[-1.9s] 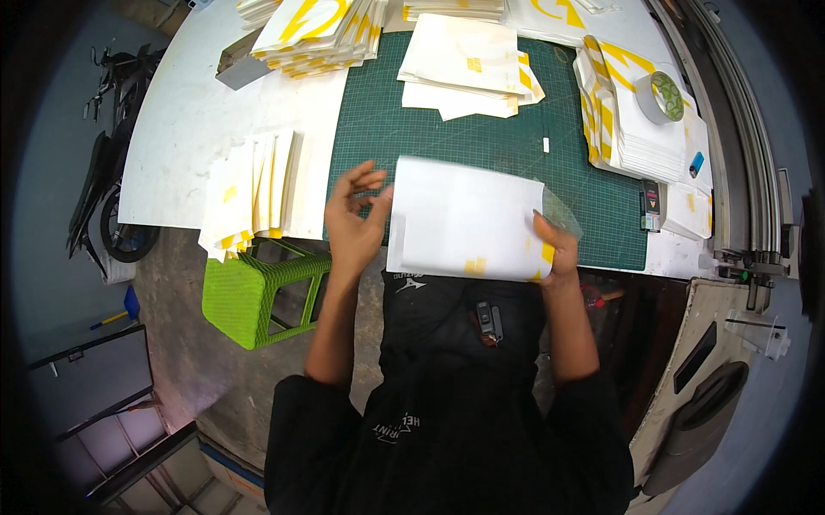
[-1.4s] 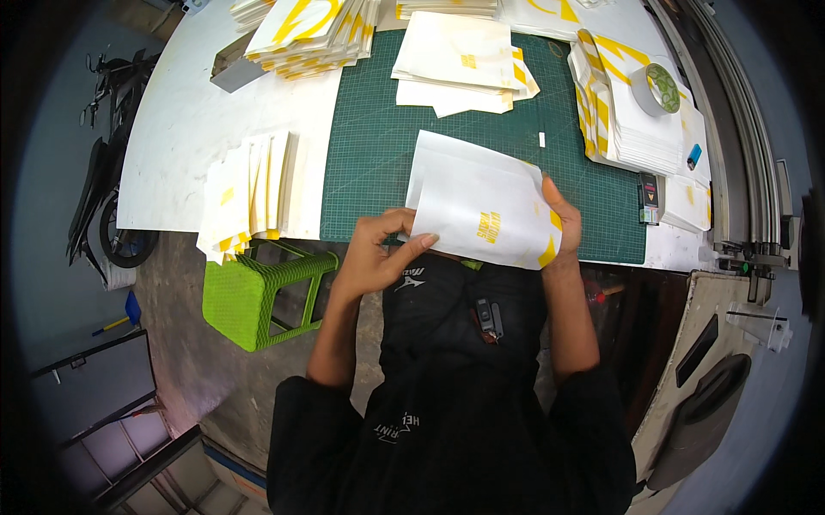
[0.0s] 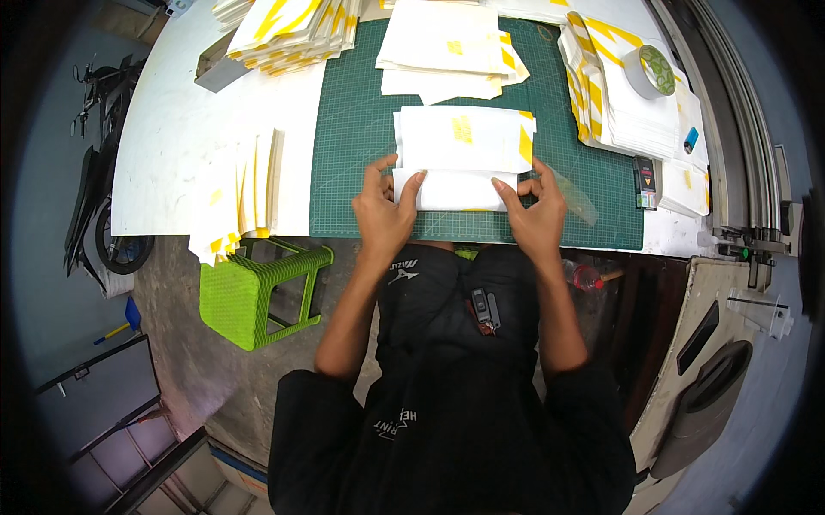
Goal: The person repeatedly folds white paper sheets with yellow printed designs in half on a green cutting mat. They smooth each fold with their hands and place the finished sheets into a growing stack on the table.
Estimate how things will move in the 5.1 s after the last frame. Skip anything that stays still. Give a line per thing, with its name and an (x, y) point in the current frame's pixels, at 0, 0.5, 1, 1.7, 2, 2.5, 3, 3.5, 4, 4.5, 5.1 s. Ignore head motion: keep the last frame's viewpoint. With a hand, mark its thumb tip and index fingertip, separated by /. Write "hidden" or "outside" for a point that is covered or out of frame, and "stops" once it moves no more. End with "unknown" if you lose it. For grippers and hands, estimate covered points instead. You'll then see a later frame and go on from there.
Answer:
white paper sheet with yellow print: (462, 157) (459, 157) (461, 162) (460, 164) (460, 165) (462, 165) (460, 164) (458, 165) (456, 190) (464, 183) (450, 153)
left hand: (416, 177)/(394, 160) (457, 230)/(450, 193) (446, 236)/(438, 199) unknown
right hand: (495, 185)/(522, 161) (503, 195)/(532, 172) (481, 233)/(482, 208) (478, 236)/(481, 211) (478, 238)/(482, 211) (479, 238)/(483, 213) (478, 238)/(482, 212) (505, 221)/(518, 196) (521, 227)/(519, 214) (523, 201)/(518, 187) (497, 191)/(513, 168)

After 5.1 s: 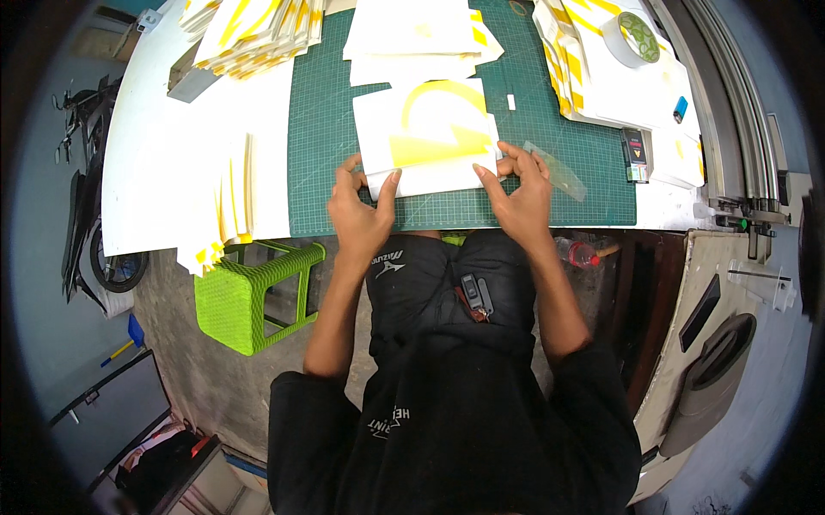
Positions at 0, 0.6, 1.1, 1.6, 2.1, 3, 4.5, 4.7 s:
left hand: (394, 177)/(369, 157) (449, 209)/(447, 170) (442, 207)/(444, 168) unknown
right hand: (479, 174)/(494, 149) (462, 226)/(472, 198) (453, 225)/(459, 196) (452, 227)/(458, 196) (452, 228)/(459, 197) (452, 227)/(458, 197) (467, 220)/(470, 188) (462, 219)/(463, 187)

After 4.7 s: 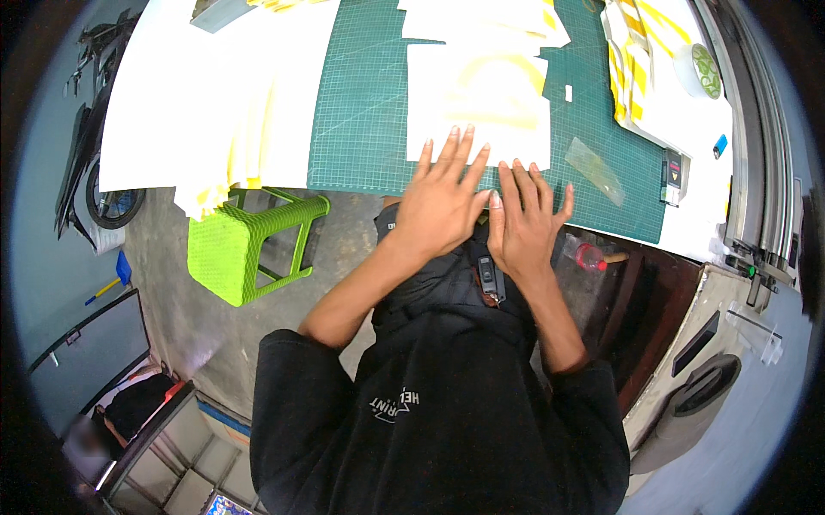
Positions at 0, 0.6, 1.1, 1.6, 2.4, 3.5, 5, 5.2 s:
white paper sheet with yellow print: (478, 106) (477, 108) (474, 105) (473, 106) (480, 106) (484, 143) (478, 127) (477, 127)
left hand: (483, 192)/(480, 145) (449, 175)/(455, 139) (455, 158)/(469, 121) (448, 161)/(460, 122) (450, 145)/(452, 112) (429, 196)/(427, 79) (457, 198)/(448, 151) (457, 203)/(447, 153)
right hand: (495, 200)/(503, 168) (529, 195)/(536, 174) (502, 151)/(501, 127) (508, 161)/(512, 130) (537, 171)/(569, 145) (497, 178)/(519, 92) (503, 190)/(507, 154) (501, 195)/(508, 155)

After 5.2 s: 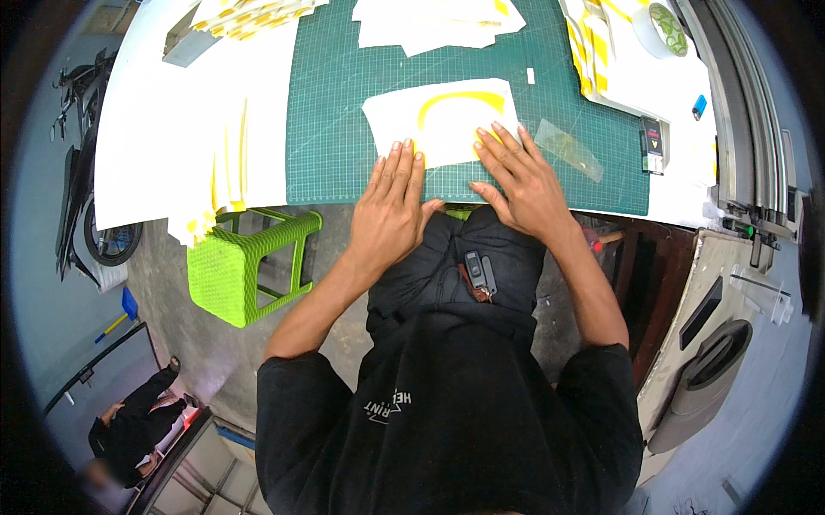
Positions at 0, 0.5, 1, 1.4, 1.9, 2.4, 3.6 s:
left hand: (434, 201)/(417, 154) (439, 206)/(417, 152) (486, 216)/(461, 150) (489, 217)/(460, 148) (496, 209)/(463, 145) (504, 192)/(469, 129) (455, 174)/(461, 136)
right hand: (476, 187)/(478, 147) (474, 189)/(477, 147) (483, 183)/(480, 148) (485, 182)/(481, 147) (490, 178)/(485, 145) (465, 75)/(456, 64) (435, 84)/(452, 76)

